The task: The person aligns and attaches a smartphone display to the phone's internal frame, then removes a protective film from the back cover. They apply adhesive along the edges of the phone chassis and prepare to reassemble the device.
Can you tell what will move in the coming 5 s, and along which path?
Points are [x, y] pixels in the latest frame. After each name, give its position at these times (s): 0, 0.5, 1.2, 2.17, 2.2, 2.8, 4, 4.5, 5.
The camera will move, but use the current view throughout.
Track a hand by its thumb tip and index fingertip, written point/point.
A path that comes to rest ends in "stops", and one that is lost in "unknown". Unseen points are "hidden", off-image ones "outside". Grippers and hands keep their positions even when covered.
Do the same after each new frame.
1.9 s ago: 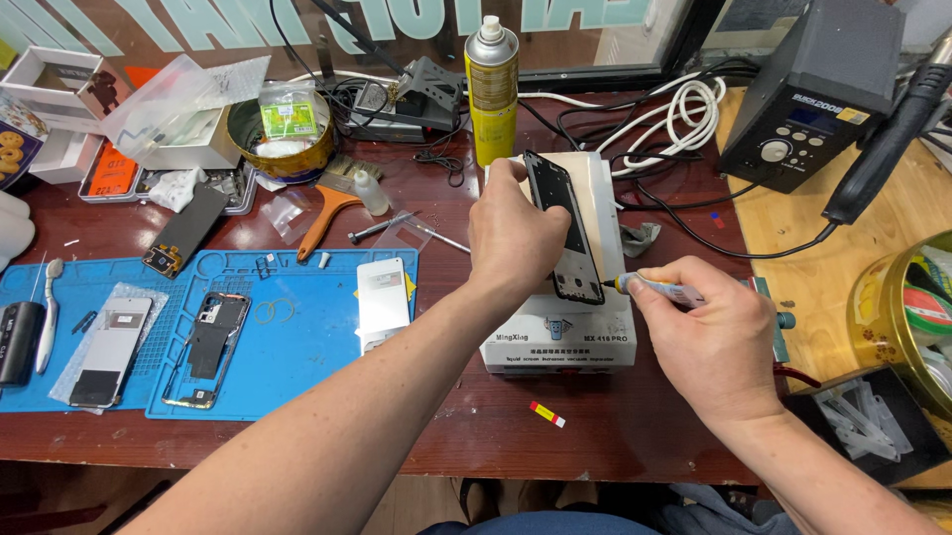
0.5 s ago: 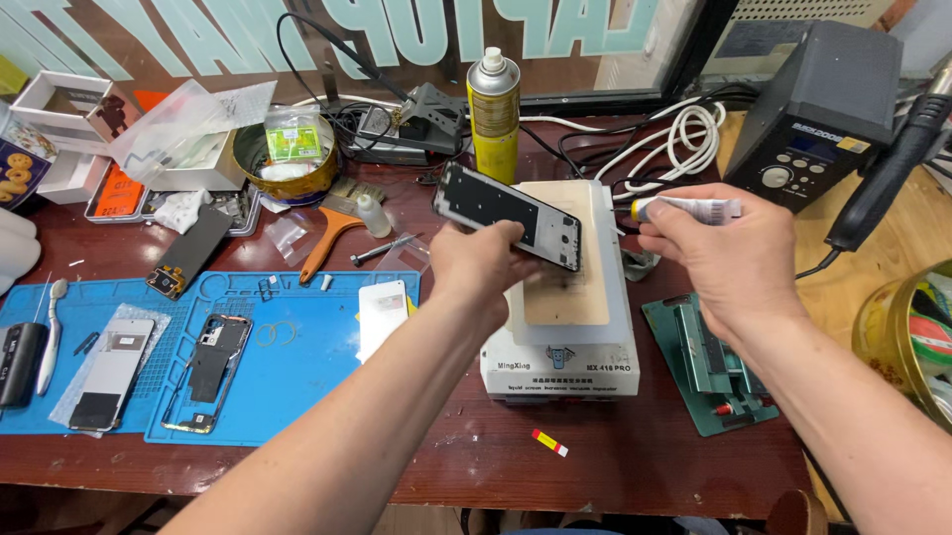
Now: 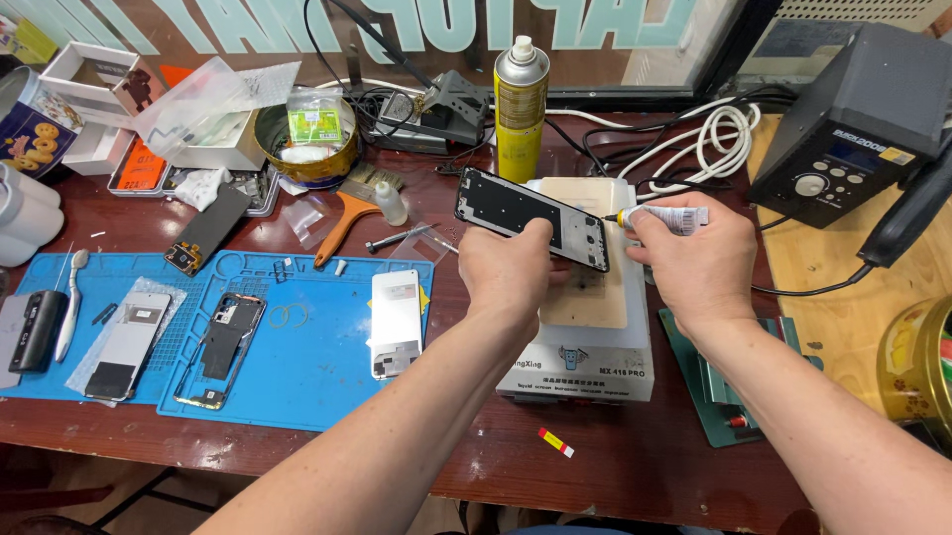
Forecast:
black and silver phone mid-frame: [533, 220] [533, 219] [541, 216] [541, 223] [542, 223] [540, 221] [580, 204] [607, 269] [586, 288]
glue tube with yellow collar: [665, 218] [663, 222] [658, 235] [665, 268] [666, 270] [665, 282] [649, 224] [692, 244] [718, 207]
left hand: [543, 226]/[547, 232] [544, 225]/[547, 231] [553, 233]/[539, 231] [552, 244]/[538, 239] [552, 244]/[538, 239] [551, 244]/[536, 237] [582, 219]/[576, 240] [504, 219]/[512, 214] [567, 262]/[566, 248]
right hand: [634, 213]/[639, 214] [634, 216]/[638, 221] [638, 227]/[643, 230] [640, 261]/[647, 263] [640, 263]/[646, 263] [640, 275]/[644, 276] [644, 213]/[624, 207] [684, 235]/[645, 235] [693, 207]/[681, 203]

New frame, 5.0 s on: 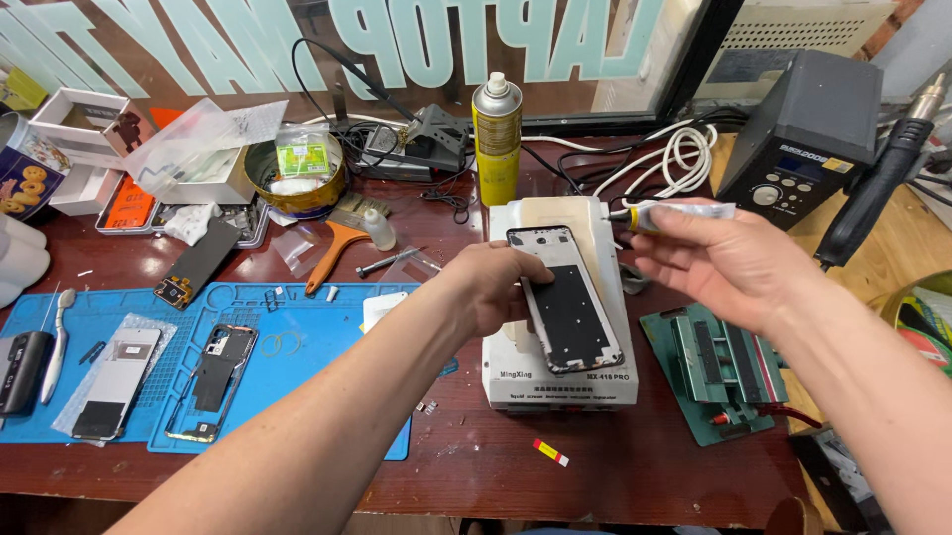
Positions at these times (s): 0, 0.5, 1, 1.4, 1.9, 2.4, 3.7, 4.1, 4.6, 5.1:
glue tube with yellow collar: [678, 215] [619, 222] [614, 225] [614, 226] [608, 235] [617, 249] [654, 306] [667, 330] [686, 352] [718, 349]
right hand: [656, 217]/[646, 214] [593, 222]/[597, 222] [591, 223]/[596, 225] [591, 225]/[597, 226] [590, 231]/[601, 230] [600, 243]/[609, 241] [632, 298]/[642, 296] [645, 319]/[657, 314] [662, 345]/[671, 337] [687, 344]/[692, 343]

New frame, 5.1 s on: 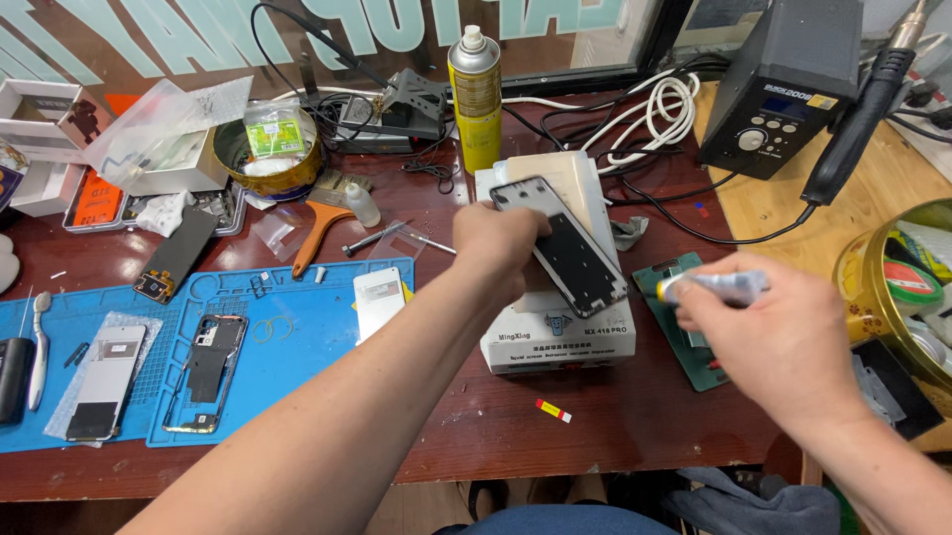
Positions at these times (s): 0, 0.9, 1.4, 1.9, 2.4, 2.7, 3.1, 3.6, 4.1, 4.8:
black and silver phone mid-frame: [559, 247] [476, 200] [477, 197] [479, 194] [478, 194] [479, 195] [477, 195] [515, 182] [545, 236] [551, 189]
glue tube with yellow collar: [712, 287] [602, 191] [601, 190] [592, 195] [595, 206] [596, 210] [705, 159] [753, 196] [751, 189] [334, 205]
small white glue cap: [320, 275] [320, 275] [320, 275] [320, 275] [320, 275] [320, 275] [320, 275] [320, 275] [320, 275] [284, 217]
left hand: [542, 225]/[528, 214] [467, 200]/[435, 190] [471, 195]/[439, 183] [467, 194]/[440, 182] [468, 196]/[440, 180] [467, 196]/[439, 180] [467, 195]/[442, 184] [492, 182]/[474, 175] [531, 216]/[514, 214] [308, 187]/[334, 192]
right hand: [682, 286]/[687, 284] [577, 187]/[583, 190] [578, 185]/[582, 191] [577, 191]/[590, 193] [581, 201]/[587, 204] [579, 205]/[587, 207] [680, 147]/[678, 148] [762, 175]/[741, 187] [756, 172]/[727, 179] [365, 203]/[362, 201]

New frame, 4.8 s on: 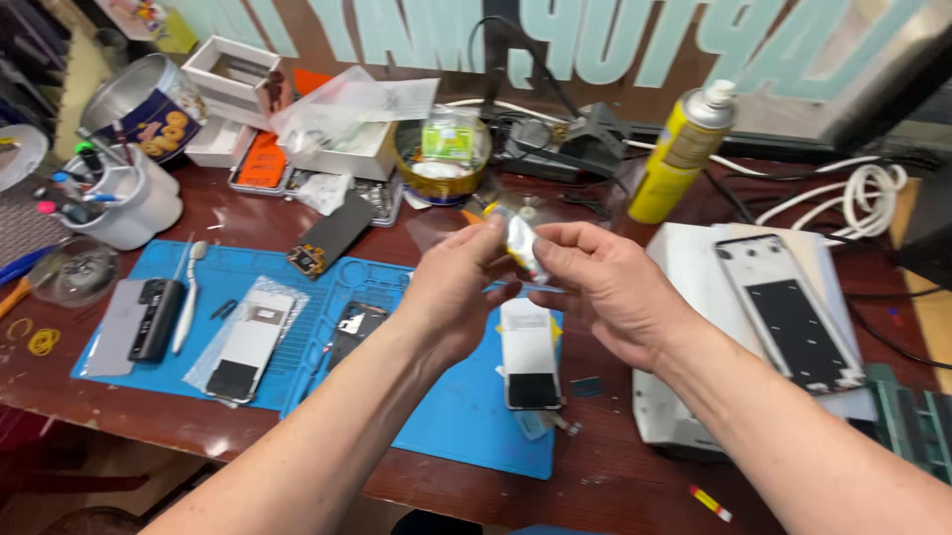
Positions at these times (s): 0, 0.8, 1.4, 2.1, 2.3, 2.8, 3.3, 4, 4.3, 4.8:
glue tube with yellow collar: [516, 241] [380, 249] [478, 243] [509, 260] [508, 261] [507, 259] [504, 258] [485, 230] [484, 241] [474, 274]
small white glue cap: [447, 234] [429, 142] [522, 143] [553, 160] [554, 160] [558, 157] [552, 163] [526, 201] [514, 238] [500, 274]
left hand: [498, 217]/[518, 228] [379, 222]/[410, 233] [487, 213]/[513, 226] [520, 229]/[544, 242] [519, 229]/[545, 240] [518, 224]/[542, 244] [513, 226]/[538, 243] [511, 227]/[519, 223] [496, 248]/[495, 235] [460, 280]/[473, 264]
right hand: [552, 248]/[541, 242] [454, 153]/[453, 137] [537, 140]/[532, 124] [567, 156]/[557, 137] [566, 157]/[557, 133] [573, 150]/[565, 132] [566, 159]/[558, 141] [542, 191]/[541, 189] [527, 222]/[527, 240] [503, 259]/[503, 293]

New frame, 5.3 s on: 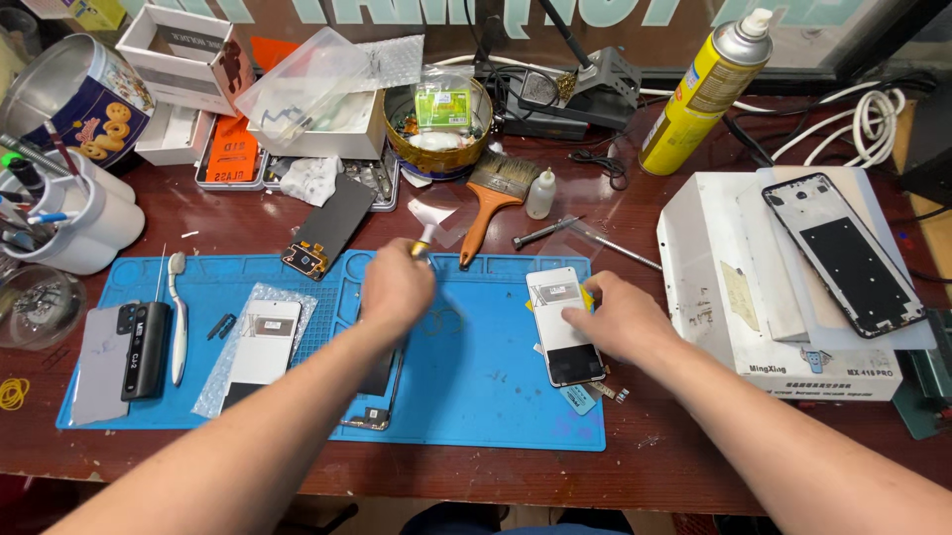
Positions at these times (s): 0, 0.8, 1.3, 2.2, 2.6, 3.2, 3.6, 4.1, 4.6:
black and silver phone mid-frame: [842, 256] [842, 256] [842, 256] [842, 256] [842, 256] [842, 256] [842, 256] [870, 264] [870, 257]
glue tube with yellow collar: [415, 253] [389, 244] stops
small white glue cap: [427, 233] [404, 214] stops
silver-backed phone display panel: [565, 327] [565, 293] [795, 170] outside outside outside outside outside outside
left hand: [422, 258]/[417, 244] [500, 224]/[493, 241] [749, 155]/[755, 133] outside outside [763, 248]/[752, 251] [770, 255]/[760, 260] [771, 251]/[788, 250] [745, 173]/[794, 231]
right hand: [560, 307]/[589, 283] [549, 306]/[599, 237] [904, 199]/[836, 211] outside outside outside outside outside outside

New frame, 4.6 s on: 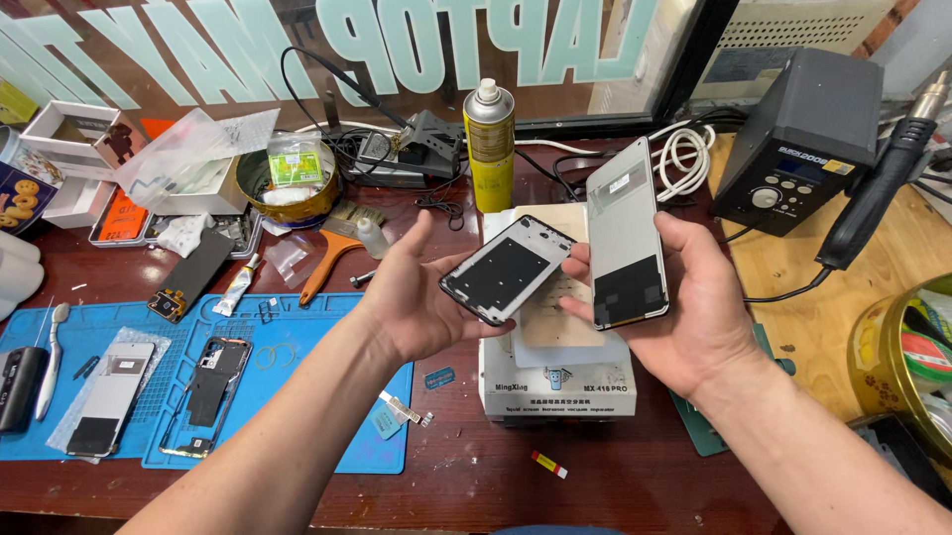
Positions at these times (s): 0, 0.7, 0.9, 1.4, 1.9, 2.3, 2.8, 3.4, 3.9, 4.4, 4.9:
black and silver phone mid-frame: [509, 270] [495, 222] [494, 217] [487, 225] [468, 216] [506, 194] [524, 201] [517, 160] [500, 153] [506, 165] [515, 188]
silver-backed phone display panel: [626, 235] [535, 129] [550, 124] [573, 146] [617, 123] [675, 133] [682, 127] [598, 109] [562, 133] [559, 145] [555, 172]
left hand: [425, 209]/[504, 254] [371, 210]/[473, 211] [374, 201]/[472, 198] [382, 175]/[474, 185] [381, 204]/[457, 181] [443, 178]/[512, 147] [463, 153]/[540, 146] [458, 123]/[516, 127] [459, 128]/[514, 122] [471, 137]/[526, 136] [491, 161]/[515, 167]
right hand: [665, 213]/[602, 222] [541, 101]/[511, 145] [565, 94]/[524, 131] [595, 115]/[538, 150] [656, 84]/[565, 105] [724, 105]/[629, 104] [720, 102]/[657, 126] [590, 143]/[612, 83] [547, 169]/[589, 95] [542, 185]/[585, 111] [542, 210]/[586, 144]

